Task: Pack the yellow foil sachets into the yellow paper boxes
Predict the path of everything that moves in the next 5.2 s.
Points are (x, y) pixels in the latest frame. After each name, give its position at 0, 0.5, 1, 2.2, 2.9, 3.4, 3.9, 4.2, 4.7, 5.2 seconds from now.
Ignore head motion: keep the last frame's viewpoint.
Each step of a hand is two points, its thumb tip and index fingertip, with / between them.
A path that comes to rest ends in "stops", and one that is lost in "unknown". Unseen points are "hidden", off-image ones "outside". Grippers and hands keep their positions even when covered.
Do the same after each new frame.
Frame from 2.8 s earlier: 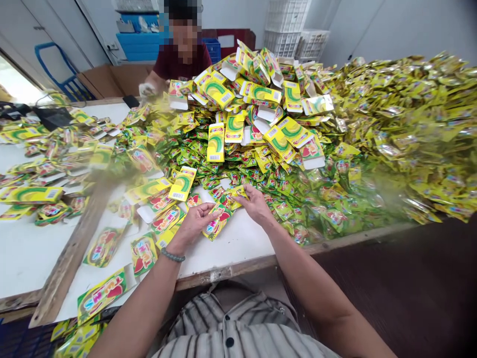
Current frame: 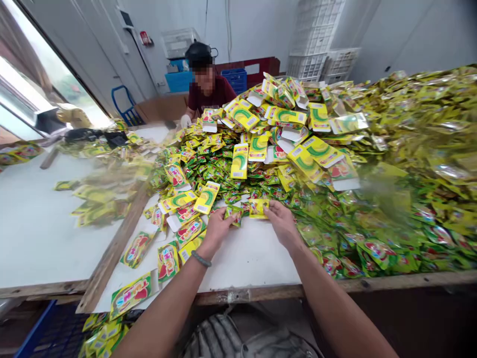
yellow paper box: (191, 248) (191, 248) (191, 248) (232, 244) (231, 242) (225, 247) hidden hidden hidden hidden
yellow foil sachet: (259, 208) (247, 218) (244, 221) (247, 223) (241, 222) hidden hidden hidden hidden hidden
yellow foil sachet: hidden hidden hidden hidden hidden hidden hidden hidden (275, 183) (253, 207)
green foil sachet: hidden hidden hidden hidden hidden hidden (235, 218) (241, 223) stops
left hand: (241, 214)/(237, 213) (246, 221)/(241, 213) (245, 224)/(234, 218) (236, 241)/(235, 230) (237, 237)/(233, 228) (231, 237)/(230, 231) (186, 201)/(177, 196) (230, 217)/(217, 210) (226, 227)/(216, 212) (235, 220)/(230, 220)
right hand: (263, 206)/(262, 206) (249, 216)/(254, 217) (243, 226)/(240, 222) (243, 228)/(246, 227) (241, 227)/(241, 225) (235, 234)/(232, 223) (241, 228)/(231, 216) (261, 202)/(257, 199) (275, 188)/(271, 183) (246, 210)/(250, 206)

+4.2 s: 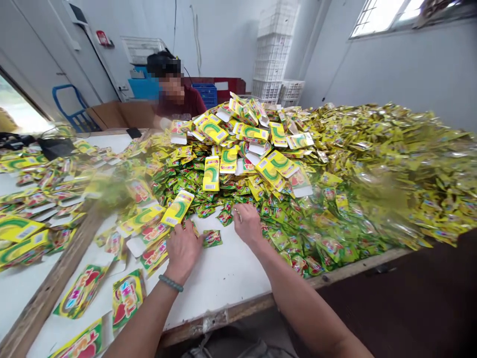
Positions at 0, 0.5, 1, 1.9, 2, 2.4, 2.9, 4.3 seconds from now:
yellow paper box: (194, 231) (195, 239) (197, 234) (206, 235) (207, 233) (211, 241) (212, 240) (202, 248)
yellow foil sachet: hidden (245, 194) (226, 219) (229, 212) (229, 212) (226, 219) (224, 221) hidden
green foil sachet: (212, 238) (212, 238) (217, 238) (222, 220) (222, 218) (219, 222) hidden hidden
left hand: (204, 231)/(189, 226) (200, 243)/(188, 227) (208, 234)/(204, 235) (210, 242)/(193, 232) (211, 241)/(195, 229) (212, 239)/(206, 237) (211, 237)/(208, 234) (211, 239)/(208, 232)
right hand: (234, 212)/(230, 210) (246, 198)/(242, 193) (220, 222)/(223, 218) (225, 216)/(228, 215) (224, 213)/(228, 213) (221, 223)/(225, 217) (220, 223)/(221, 221) (211, 238)/(209, 220)

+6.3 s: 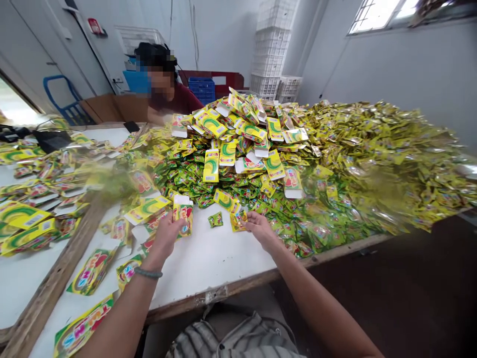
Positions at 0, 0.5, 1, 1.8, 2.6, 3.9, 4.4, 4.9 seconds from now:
yellow paper box: hidden (194, 241) (197, 249) (193, 238) (203, 245) (203, 242) (200, 234) hidden
yellow paper box: (225, 200) (225, 200) (225, 200) (225, 200) (225, 200) (225, 200) (225, 200) (219, 211)
yellow foil sachet: (238, 221) (235, 224) (215, 231) (204, 224) hidden hidden hidden hidden
right hand: (238, 222)/(242, 220) (235, 223)/(234, 217) (210, 230)/(213, 227) (221, 219)/(213, 215) (210, 225)/(214, 226) (206, 232)/(207, 241) (214, 221)/(213, 224) (223, 216)/(221, 208)

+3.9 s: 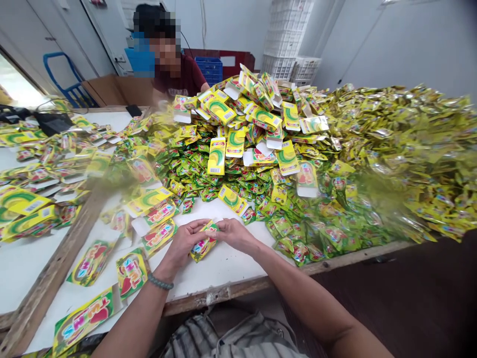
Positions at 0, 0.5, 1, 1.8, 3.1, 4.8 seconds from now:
yellow paper box: (233, 200) (233, 200) (222, 207) (192, 236) (185, 224) (189, 232)
yellow foil sachet: hidden hidden hidden (181, 193) (210, 196) (208, 215)
left hand: (212, 231)/(210, 219) (206, 230)/(203, 222) (140, 202)/(121, 188) (193, 230)/(195, 230) (181, 224)/(179, 218) (186, 230)/(185, 222)
right hand: (208, 230)/(209, 238) (217, 217)/(216, 220) (227, 212)/(225, 204) (181, 188)/(182, 186) (204, 195)/(208, 194) (202, 222)/(218, 218)

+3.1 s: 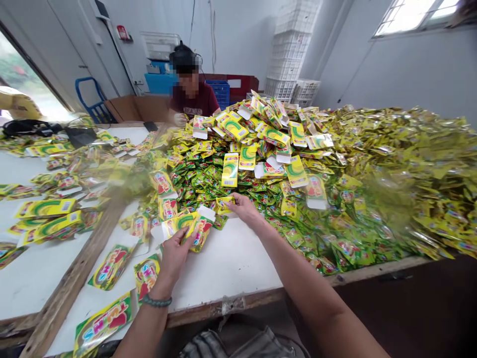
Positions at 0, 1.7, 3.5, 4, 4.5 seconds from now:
yellow foil sachet: (224, 205) (222, 222) hidden hidden hidden
yellow foil sachet: hidden hidden (283, 209) (276, 229) (239, 238)
green foil sachet: hidden hidden (257, 225) (260, 232) (232, 244)
left hand: (198, 231)/(194, 225) (203, 236)/(200, 229) (191, 211)/(185, 208) (259, 236)/(256, 228) (238, 234)/(234, 232)
right hand: (219, 203)/(222, 203) (218, 229)/(231, 226) (284, 217)/(281, 203) (277, 228)/(274, 224) (241, 234)/(242, 229)

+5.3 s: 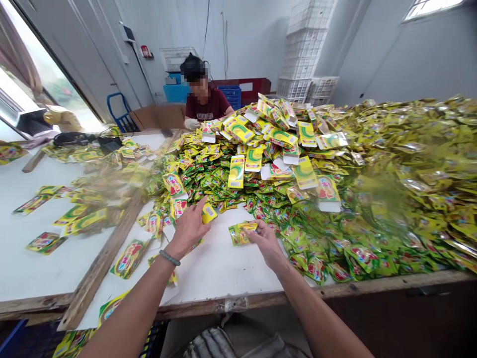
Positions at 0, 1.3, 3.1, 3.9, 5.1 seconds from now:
yellow paper box: (203, 214) (227, 241) hidden hidden hidden
yellow paper box: (305, 173) (305, 173) (300, 172) (279, 212) (279, 212)
yellow foil sachet: hidden hidden hidden (256, 228) (243, 240)
green foil sachet: hidden hidden (251, 227) (235, 232) (235, 249)
left hand: (210, 220)/(207, 200) (230, 236)/(224, 233) (161, 199)/(141, 188) (240, 222)/(240, 227) (243, 237)/(238, 229)
right hand: (245, 227)/(249, 225) (250, 224)/(251, 220) (294, 201)/(285, 190) (254, 221)/(255, 218) (243, 237)/(242, 234)

